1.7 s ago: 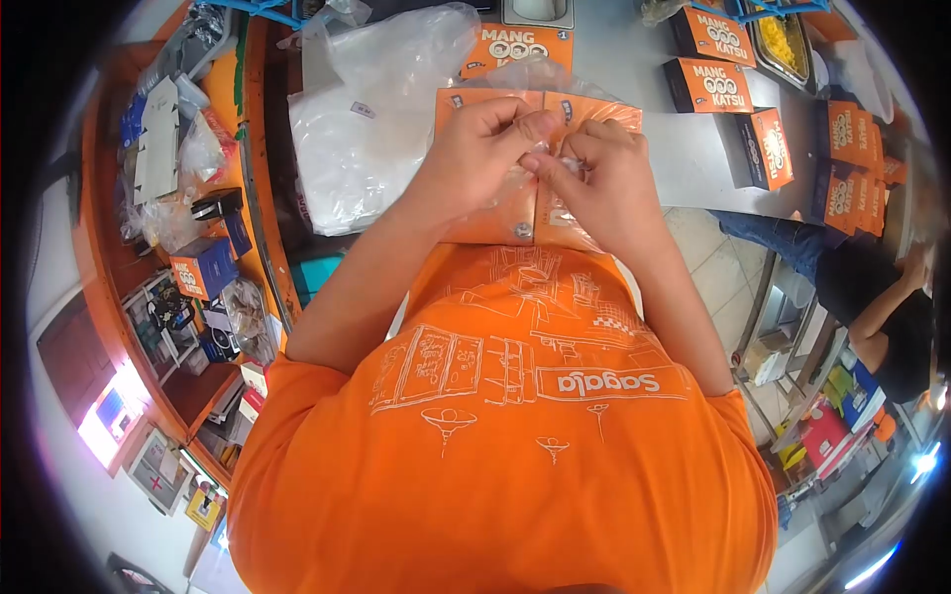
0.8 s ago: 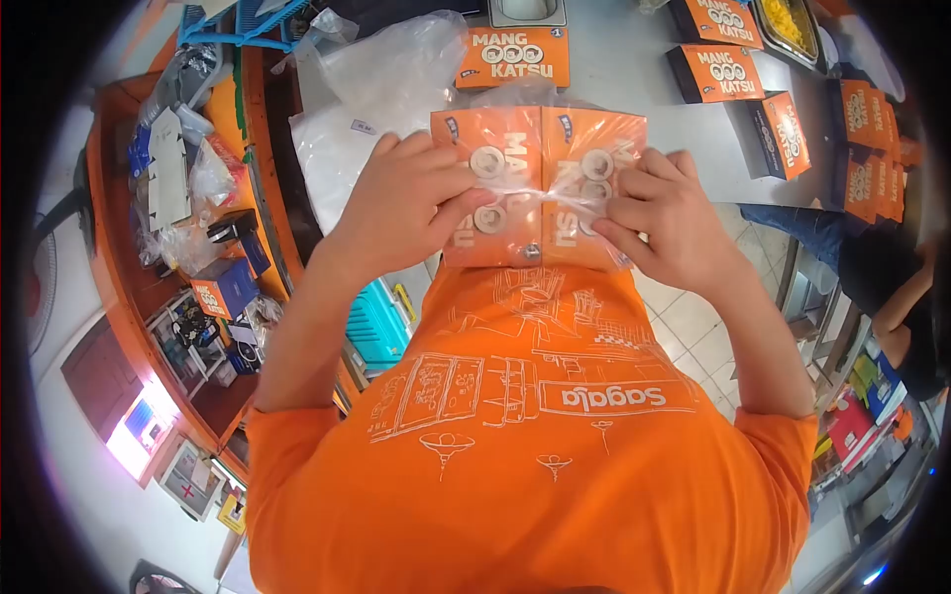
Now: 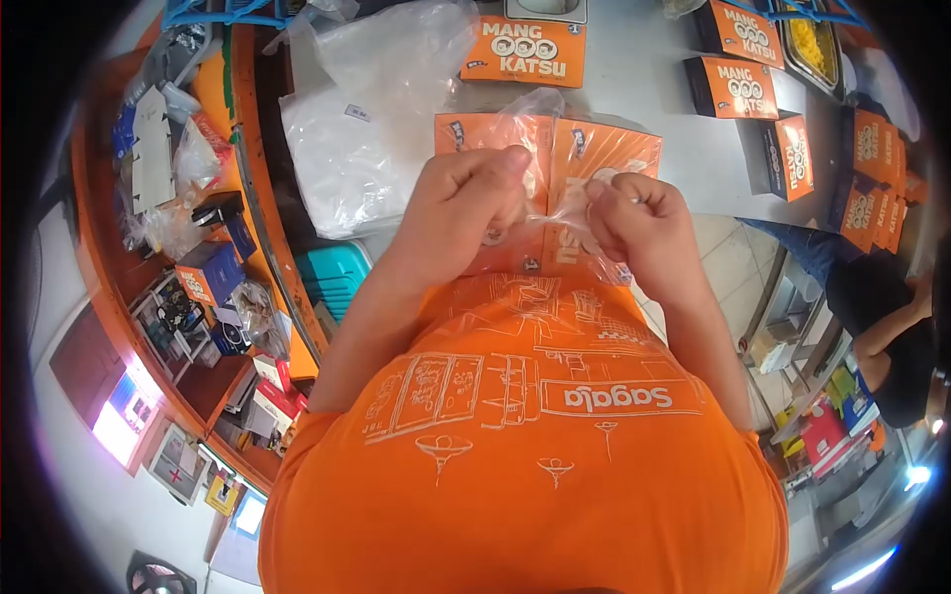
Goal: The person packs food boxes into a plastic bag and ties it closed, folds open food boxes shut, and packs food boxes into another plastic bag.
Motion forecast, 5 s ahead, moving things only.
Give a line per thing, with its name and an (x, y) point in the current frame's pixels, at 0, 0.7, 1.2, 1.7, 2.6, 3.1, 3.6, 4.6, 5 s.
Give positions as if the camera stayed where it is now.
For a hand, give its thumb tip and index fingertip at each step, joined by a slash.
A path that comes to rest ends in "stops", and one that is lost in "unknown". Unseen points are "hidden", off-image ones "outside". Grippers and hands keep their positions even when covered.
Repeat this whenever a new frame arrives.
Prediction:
left hand: (504, 153)/(484, 216) (467, 164)/(461, 210) (530, 172)/(526, 192) (507, 185)/(519, 169) (520, 183)/(524, 181) (508, 197)/(519, 188) (509, 189)/(525, 180) (490, 204)/(488, 188) (486, 197)/(473, 191)
right hand: (592, 193)/(622, 234) (641, 191)/(653, 229) (614, 158)/(585, 153) (565, 184)/(553, 172) (550, 212)/(541, 146) (554, 195)/(561, 187) (528, 227)/(546, 197) (580, 216)/(597, 204) (580, 215)/(587, 206)

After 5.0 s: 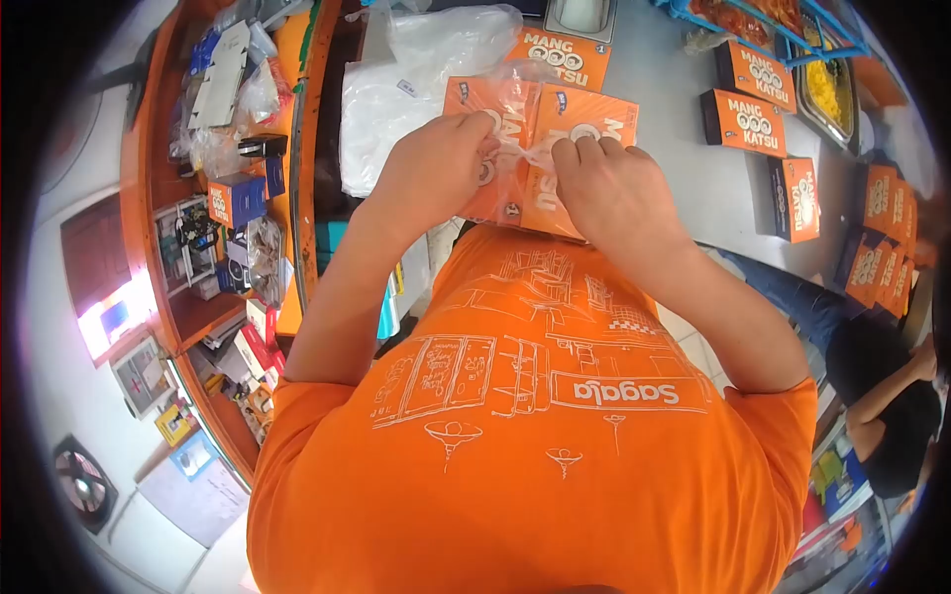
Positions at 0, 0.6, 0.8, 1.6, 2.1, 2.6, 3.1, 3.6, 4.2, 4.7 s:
left hand: (491, 149)/(481, 141) (497, 149)/(482, 153) (509, 145)/(506, 128) (552, 187)/(555, 172) (553, 182)/(556, 167) (533, 151)/(533, 156) (528, 139)/(529, 151) (527, 143)/(525, 141) (541, 148)/(548, 140) (539, 152)/(545, 144)
right hand: (571, 180)/(577, 171) (586, 169)/(613, 177) (616, 91)/(626, 99) (615, 20)/(624, 19) (598, 4)/(605, 12) (577, 242)/(572, 241) (565, 213)/(567, 215) (546, 182)/(547, 184) (564, 175)/(562, 161) (554, 169)/(555, 166)

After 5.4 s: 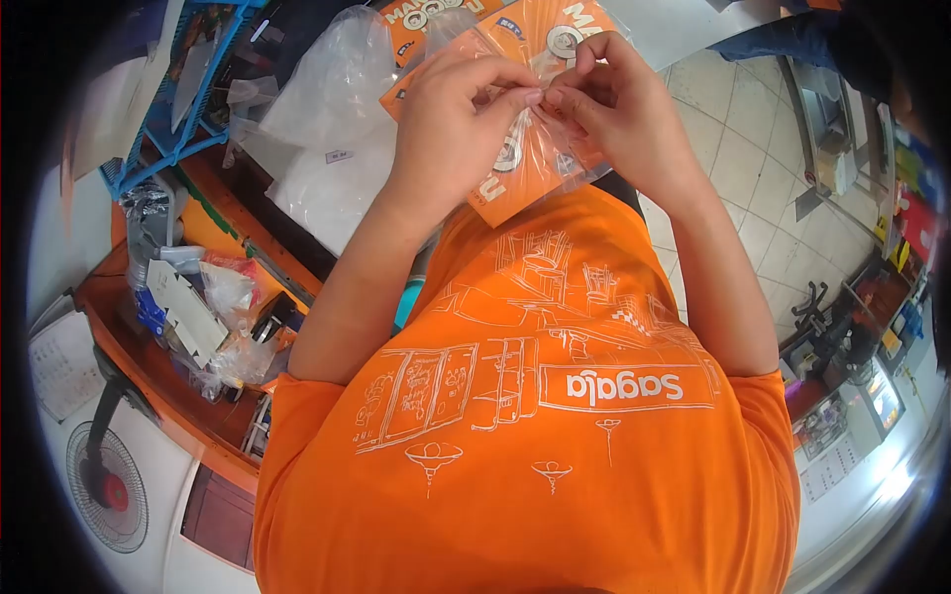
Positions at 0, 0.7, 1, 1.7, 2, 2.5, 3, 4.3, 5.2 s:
clear plastic bag of orange food boxes: (513, 104) (513, 100) (513, 99) (516, 103) (511, 109) (464, 124) (220, 297) (523, 414) (554, 409)
left hand: (526, 96)/(525, 81) (510, 89)/(514, 86) (510, 84)/(518, 87) (381, 249)/(387, 240) (482, 260)/(474, 256) (488, 202)/(403, 173) (289, 293)/(258, 298) (551, 409)/(538, 425) (580, 349)/(580, 350)
right hand: (557, 88)/(578, 73) (540, 108)/(547, 90) (554, 100)/(553, 91) (534, 97)/(510, 80) (548, 88)/(541, 70) (459, 109)/(450, 100) (178, 292)/(168, 299) (520, 430)/(515, 432) (503, 329)/(492, 329)

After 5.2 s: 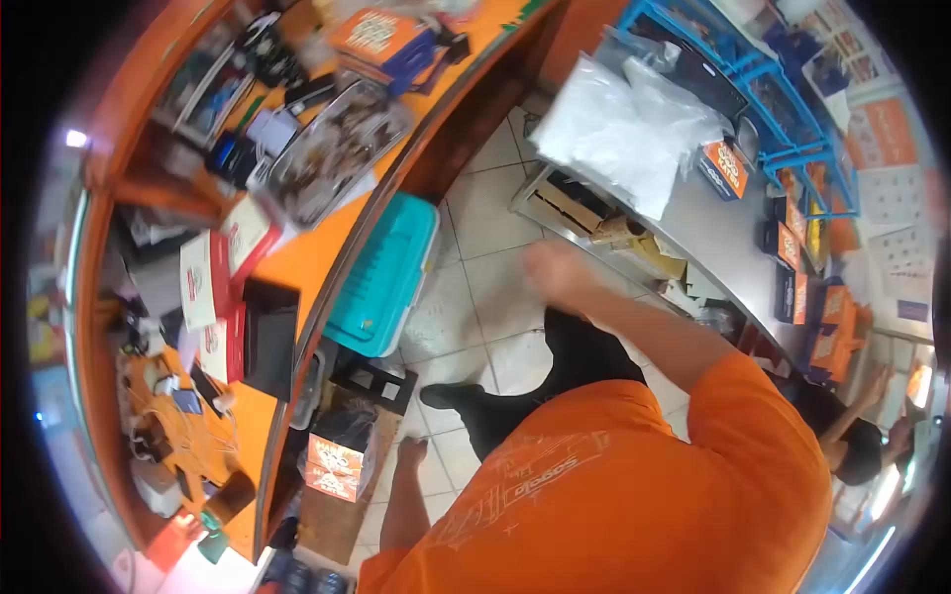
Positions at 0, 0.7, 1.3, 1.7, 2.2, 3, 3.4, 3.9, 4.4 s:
orange Mang Katsu box: (785, 245) (785, 245) (785, 245) (758, 257) (693, 194) (692, 194) (726, 167) (742, 153) hidden
orange Mang Katsu box: (795, 296) (795, 296) (797, 294) (779, 308) (755, 207) stops
orange Mang Katsu box: (791, 218) (791, 218) (791, 218) (791, 218) (791, 218) (740, 250) (745, 237) stops
orange and navy Mang Katsu box: (382, 42) (382, 42) (382, 42) (382, 42) (382, 42) (382, 42) (377, 59) (506, 32) (728, 195)
left hand: (422, 439)/(414, 441) (600, 177)/(612, 166) (767, 230)/(770, 220) (744, 268)/(756, 263) (688, 216)/(695, 190) (622, 114)/(634, 94) (371, 23)/(319, 31) (526, 17)/(457, 1) (715, 193)/(699, 176)
right hand: (511, 301)/(505, 289) (708, 249)/(717, 236) (778, 312)/(794, 306) (770, 334)/(781, 317) (782, 234)/(789, 217) (735, 273)/(748, 250) (713, 172)/(713, 154) (617, 152)/(623, 105) (751, 219)/(753, 218)

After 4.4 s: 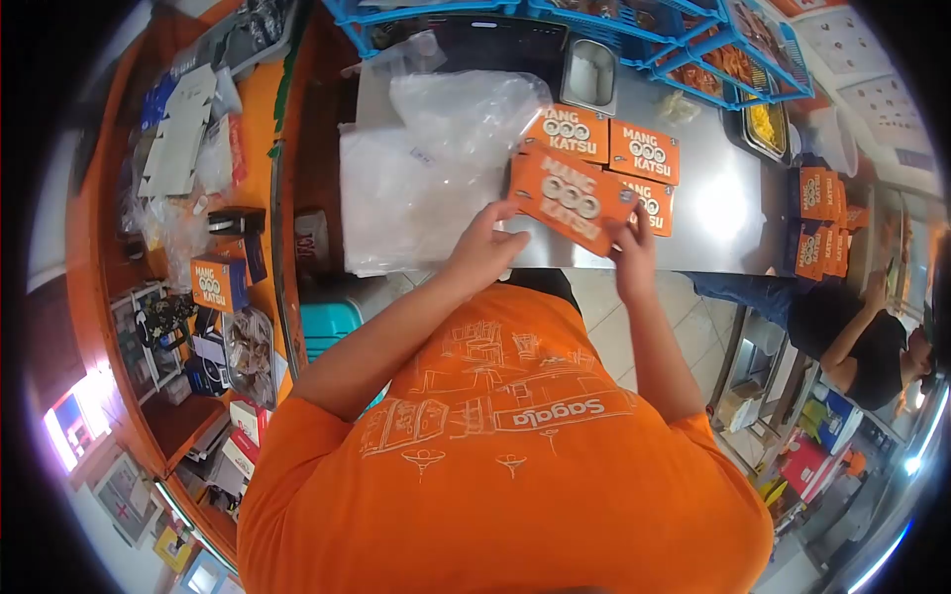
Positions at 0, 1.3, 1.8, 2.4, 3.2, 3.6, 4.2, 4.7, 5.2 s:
orange and navy Mang Katsu box: (571, 195) (560, 132) stops
orange and navy Mang Katsu box: (217, 282) (216, 279) (222, 275) (399, 214) (648, 151) (660, 179) stops
left hand: (527, 236)/(513, 206) (247, 272)/(224, 301) (224, 248)/(219, 262) (449, 259)/(369, 235) (492, 416)/(488, 415) (571, 443)/(567, 443) (510, 471)/(512, 473) (519, 453)/(513, 450) (470, 446)/(467, 445)
right hand: (607, 220)/(625, 196) (647, 133)/(660, 117) (406, 269)/(398, 257) (541, 266)/(527, 238) (659, 140)/(647, 127) (655, 121)/(643, 98) (625, 359)/(630, 356) (583, 376)/(583, 369) (617, 371)/(617, 368)

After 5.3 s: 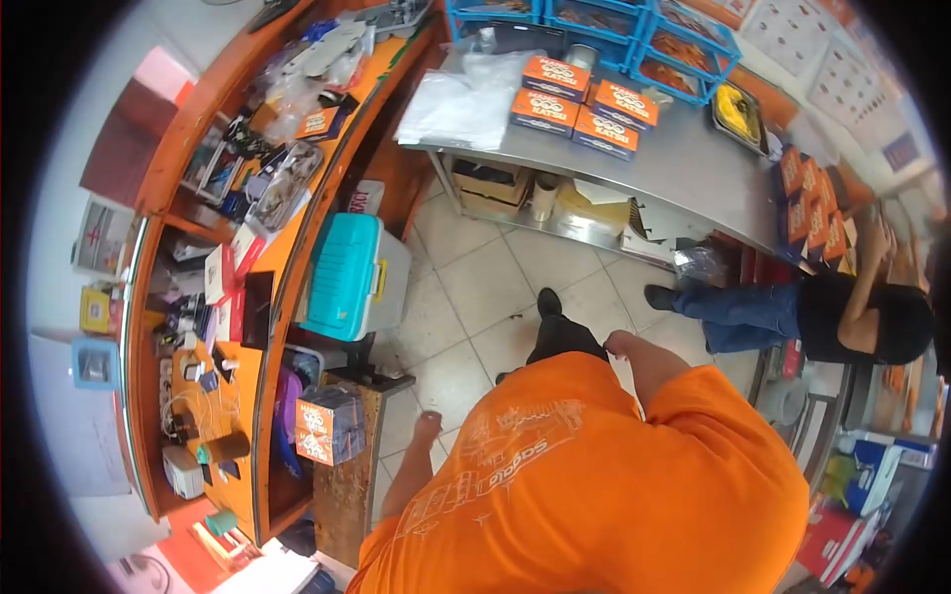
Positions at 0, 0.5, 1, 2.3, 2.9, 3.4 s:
left hand: (440, 415)/(439, 417) (442, 441)/(445, 444) (462, 409)/(459, 411) (530, 293)/(521, 251) (561, 262)/(556, 215) (517, 267)/(511, 225)
right hand: (612, 354)/(610, 353) (572, 331)/(575, 333) (610, 317)/(611, 321) (604, 351)/(605, 354) (609, 325)/(606, 327) (568, 296)/(568, 295)

